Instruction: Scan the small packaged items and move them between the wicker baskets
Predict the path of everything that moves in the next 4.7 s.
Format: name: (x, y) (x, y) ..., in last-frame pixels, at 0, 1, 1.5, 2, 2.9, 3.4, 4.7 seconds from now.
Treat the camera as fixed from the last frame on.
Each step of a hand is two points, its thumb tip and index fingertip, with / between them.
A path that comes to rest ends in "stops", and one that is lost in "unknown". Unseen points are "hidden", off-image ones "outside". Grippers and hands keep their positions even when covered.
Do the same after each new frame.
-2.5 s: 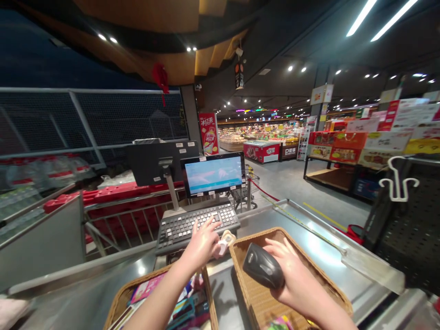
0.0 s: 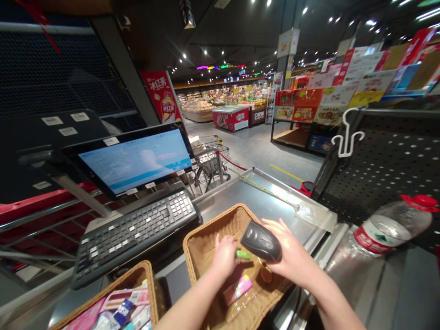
black barcode scanner: (261, 242) (255, 245) (253, 239) (190, 249) outside hidden (244, 241)
green packaged item: (243, 254) (233, 243) (228, 237) (163, 238) (92, 283) (91, 321) (133, 296)
right hand: (267, 259)/(255, 236) (260, 266)/(250, 242) (260, 257)/(248, 230) (203, 273)/(189, 245) outside unknown

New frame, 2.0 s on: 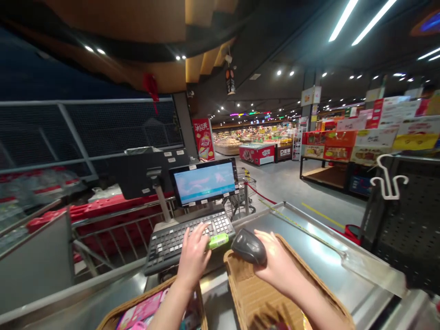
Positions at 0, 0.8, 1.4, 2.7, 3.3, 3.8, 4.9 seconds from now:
black barcode scanner: (249, 247) (199, 286) hidden (291, 254) (299, 246) (276, 246) (211, 293)
green packaged item: (219, 241) (173, 263) (161, 300) (184, 295) stops
slim pink packet with yellow end: hidden hidden hidden (283, 326) (284, 278) (248, 248) (177, 269)
left hand: (205, 248)/(210, 247) (149, 282)/(156, 277) (136, 320)/(142, 315) outside/(281, 324) (274, 282)/(274, 276) (236, 255)/(237, 250) (162, 284)/(166, 278)
right hand: (261, 268)/(247, 245) (213, 308)/(195, 285) unknown

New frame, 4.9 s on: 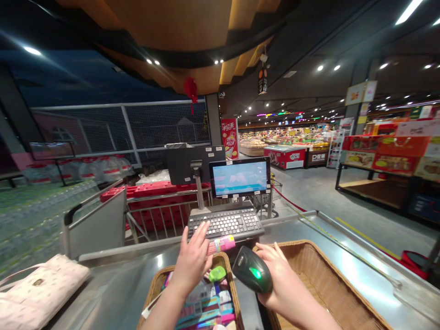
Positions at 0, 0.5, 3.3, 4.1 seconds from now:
black barcode scanner: (252, 270) (239, 281) (349, 269) (284, 246)
slim pink packet with yellow end: (221, 244) (208, 257) hidden hidden
left hand: (208, 253)/(211, 250) (197, 267)/(197, 264) unknown
right hand: (268, 293)/(248, 273) (252, 303)/(235, 282) (360, 291)/(340, 259) (300, 270)/(279, 241)

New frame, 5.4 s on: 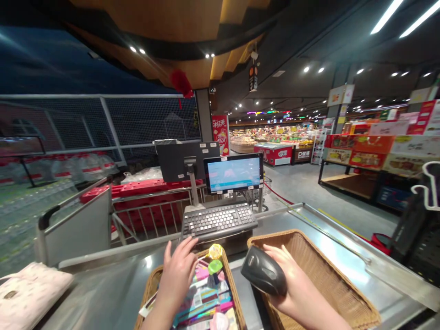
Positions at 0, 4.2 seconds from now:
black barcode scanner: (263, 271) (326, 262)
right hand: (277, 293)/(255, 261) (324, 324)/(319, 322)

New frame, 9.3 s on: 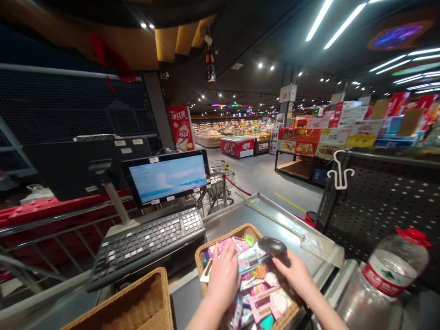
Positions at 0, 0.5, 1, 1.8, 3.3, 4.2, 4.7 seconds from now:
black barcode scanner: (274, 249) (275, 242) (240, 248) (202, 286) outside (250, 262) (251, 251)
flat teal and pink packet: (247, 259) (232, 254) (208, 245) (178, 254) outside hidden hidden
wide pink packet: (226, 267) (226, 267) (226, 267) (226, 267) (226, 267) (227, 253) (225, 252)
left hand: (237, 272)/(240, 258) (215, 263)/(220, 251) (189, 254)/(195, 244) (160, 270)/(165, 256) outside (227, 267)/(221, 256) (218, 266)/(217, 258)
right hand: (274, 259)/(273, 254) (272, 254)/(270, 252) (241, 267)/(237, 260) (218, 308)/(205, 274) outside (255, 283)/(250, 253) (257, 270)/(251, 244)

